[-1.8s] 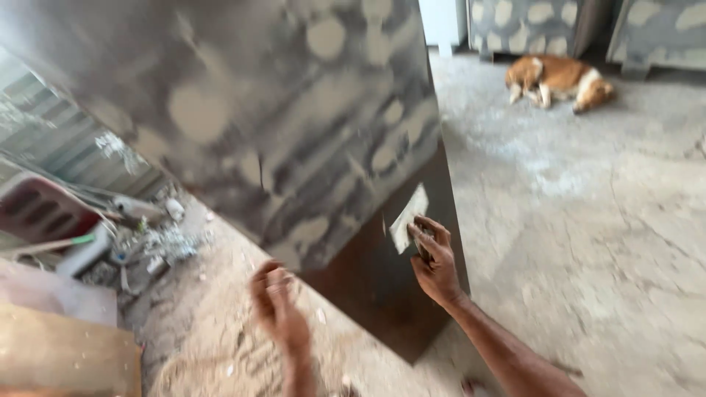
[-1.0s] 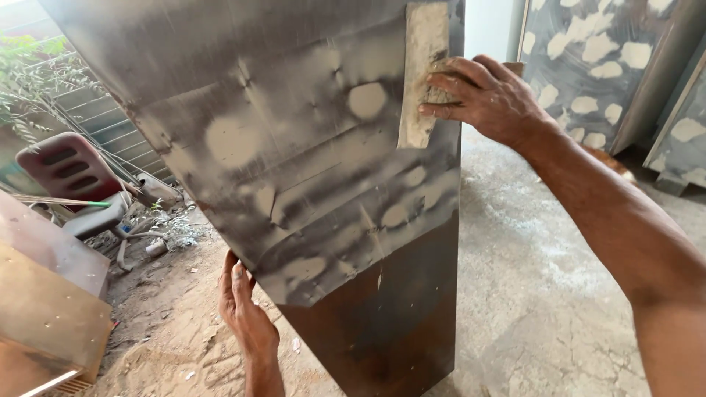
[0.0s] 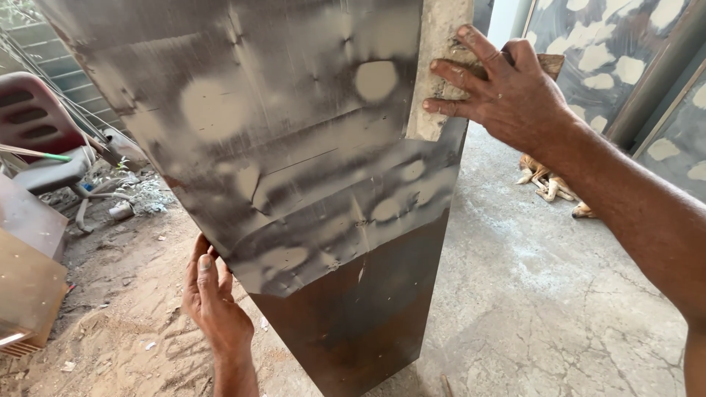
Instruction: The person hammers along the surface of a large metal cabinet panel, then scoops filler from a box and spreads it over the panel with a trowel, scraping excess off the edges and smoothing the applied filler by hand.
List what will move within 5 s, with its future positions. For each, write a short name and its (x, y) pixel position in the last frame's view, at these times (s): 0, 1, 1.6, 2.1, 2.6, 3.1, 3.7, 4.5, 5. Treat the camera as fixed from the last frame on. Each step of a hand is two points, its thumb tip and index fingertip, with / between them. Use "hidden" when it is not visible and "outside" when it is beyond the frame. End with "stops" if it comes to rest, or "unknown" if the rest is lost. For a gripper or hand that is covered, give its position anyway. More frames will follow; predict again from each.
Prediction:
wide metal putty trowel: (447, 66) (495, 64) (444, 79) (517, 40) (563, 80) (370, 257) (400, 264) (385, 226) (334, 293)
left hand: (205, 259)/(201, 238) (205, 281)/(208, 253) (204, 278)/(209, 252) (208, 273)/(211, 249) (204, 277)/(211, 250) (221, 287)/(218, 265) (208, 282)/(210, 258) (196, 277)/(185, 257) (177, 287)/(188, 257)
right hand: (477, 93)/(428, 101) (534, 83)/(478, 94) (486, 116)/(435, 119) (560, 83)/(502, 85) (566, 133)/(533, 125) (372, 285)/(356, 273) (396, 283)/(392, 257) (368, 246)/(381, 222) (334, 326)/(329, 287)

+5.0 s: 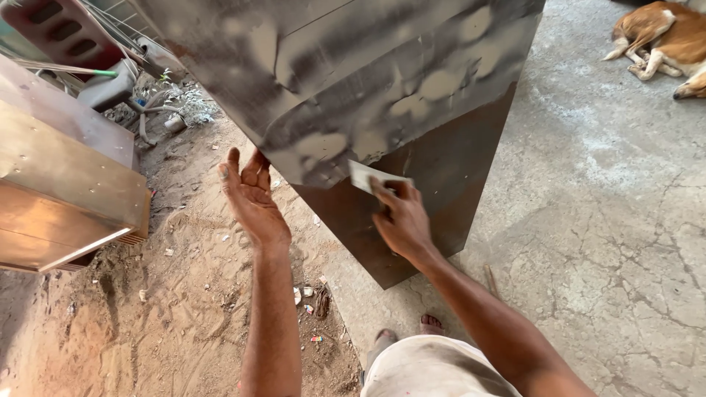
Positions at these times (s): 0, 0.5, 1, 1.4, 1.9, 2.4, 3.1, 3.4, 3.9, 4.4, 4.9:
wide metal putty trowel: (378, 182) (481, 156) (502, 116) (437, 148) (338, 193) (384, 233) (487, 114) (391, 166) (304, 211) (442, 205) (446, 187)
left hand: (221, 173)/(229, 148) (246, 172)/(250, 143) (236, 168)/(250, 152) (228, 160)/(250, 149) (226, 149)/(237, 137) (226, 155)/(251, 135) (227, 159)/(250, 148) (235, 157)/(255, 141) (234, 148)/(263, 129) (270, 196)/(284, 180) (248, 218)/(261, 206)
right hand: (380, 214)/(373, 176) (468, 174)/(474, 156) (485, 131)/(493, 110) (412, 164)/(424, 146) (300, 210)/(335, 185) (354, 237)/(374, 218) (467, 140)/(475, 123) (380, 199)/(388, 175) (299, 247)/(305, 214) (434, 229)/(437, 193) (424, 199)/(446, 169)

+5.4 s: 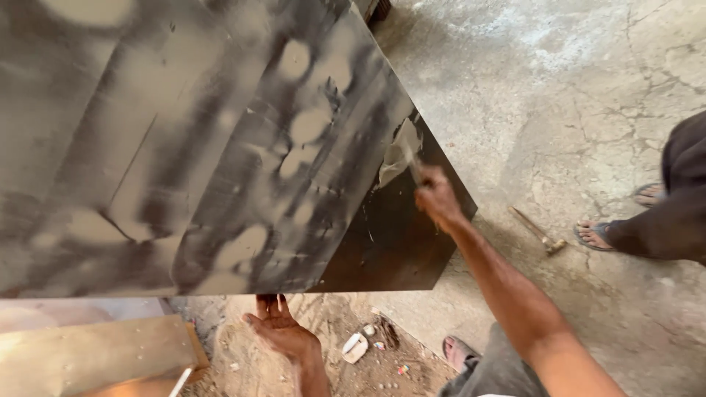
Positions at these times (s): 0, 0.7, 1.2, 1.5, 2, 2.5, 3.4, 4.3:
wide metal putty trowel: (415, 165) (402, 175) (350, 261) (324, 297) (444, 157) (413, 147) (366, 305) (428, 118)
left hand: (245, 319)/(258, 294) (252, 303)/(266, 284) (256, 294)/(276, 270) (257, 295)/(280, 268) (256, 299)/(270, 272) (258, 293)/(273, 271) (262, 289)/(280, 260) (257, 305)/(275, 277)
right hand: (414, 191)/(411, 162) (387, 196)/(389, 161) (329, 287)/(336, 252) (309, 315)/(313, 285) (428, 167)/(428, 148) (414, 169)/(407, 146) (372, 322)/(356, 291) (423, 109)/(409, 110)

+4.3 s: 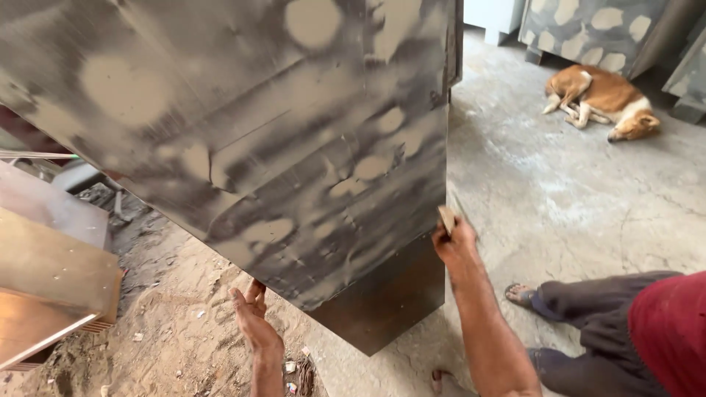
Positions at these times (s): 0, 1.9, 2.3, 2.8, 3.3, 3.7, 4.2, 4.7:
wide metal putty trowel: (452, 212) hidden (352, 299) (451, 298) (416, 246) (409, 247) (420, 236) (434, 204)
left hand: (229, 291)/(254, 274) (224, 313)/(261, 288) outside/(252, 374) (321, 353)/(306, 344) (333, 301)/(304, 302) (331, 306)/(305, 305) (329, 295)/(309, 291) (332, 301)/(321, 298)
right hand: (452, 203)/(440, 198) (134, 85)/(120, 40) (364, 311)/(361, 304) (458, 326)/(449, 295) (417, 266)/(405, 253) (400, 268)/(395, 250) (416, 234)/(418, 220) (424, 206)/(423, 204)

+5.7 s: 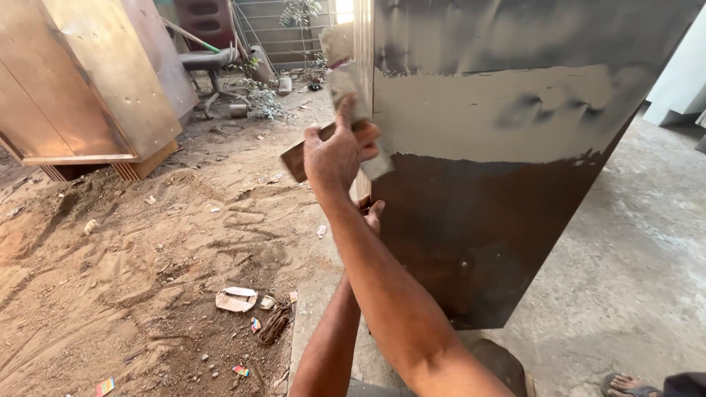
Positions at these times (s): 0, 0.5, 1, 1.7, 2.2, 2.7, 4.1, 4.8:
wide metal putty trowel: (349, 108) (517, 220) (411, 99) (492, 106) (649, 103) (486, 160) (549, 107) (526, 228)
left hand: (381, 198)/(374, 189) (382, 196)/(376, 191) (356, 173)/(370, 186) (353, 176)/(367, 189) (343, 184)/(362, 204) (349, 186)/(364, 207) (352, 185)/(366, 191) (349, 193)/(355, 201)
right hand: (310, 127)/(351, 94) (494, 216)/(505, 200) (433, 147)/(412, 143) (513, 146)/(486, 144) (686, 138)/(630, 141) (477, 210)/(461, 177) (567, 146)/(532, 146) (522, 260)/(511, 233)

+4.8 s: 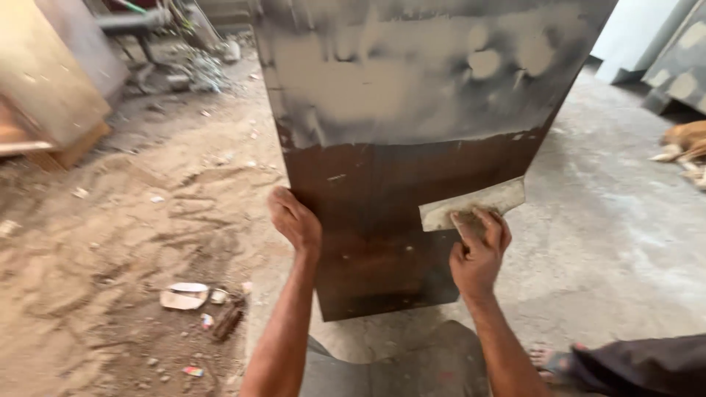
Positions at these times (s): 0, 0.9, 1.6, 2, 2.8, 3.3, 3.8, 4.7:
wide metal putty trowel: (473, 207) (476, 201) (409, 182) (322, 185) (508, 199) (469, 164) (270, 200) (573, 191)
left hand: (278, 182)/(290, 189) (253, 135)/(271, 139) (236, 109)/(283, 139) (255, 93)/(286, 109) (228, 91)/(265, 112) (227, 80)/(253, 97) (223, 69)/(279, 118) (312, 241)/(295, 234)
right hand: (470, 241)/(457, 214) (473, 204)/(480, 189) (381, 194)/(415, 168) (275, 188)/(324, 165) (483, 204)/(490, 195) (452, 180)/(455, 172) (263, 222)/(271, 203) (555, 182)/(601, 187)

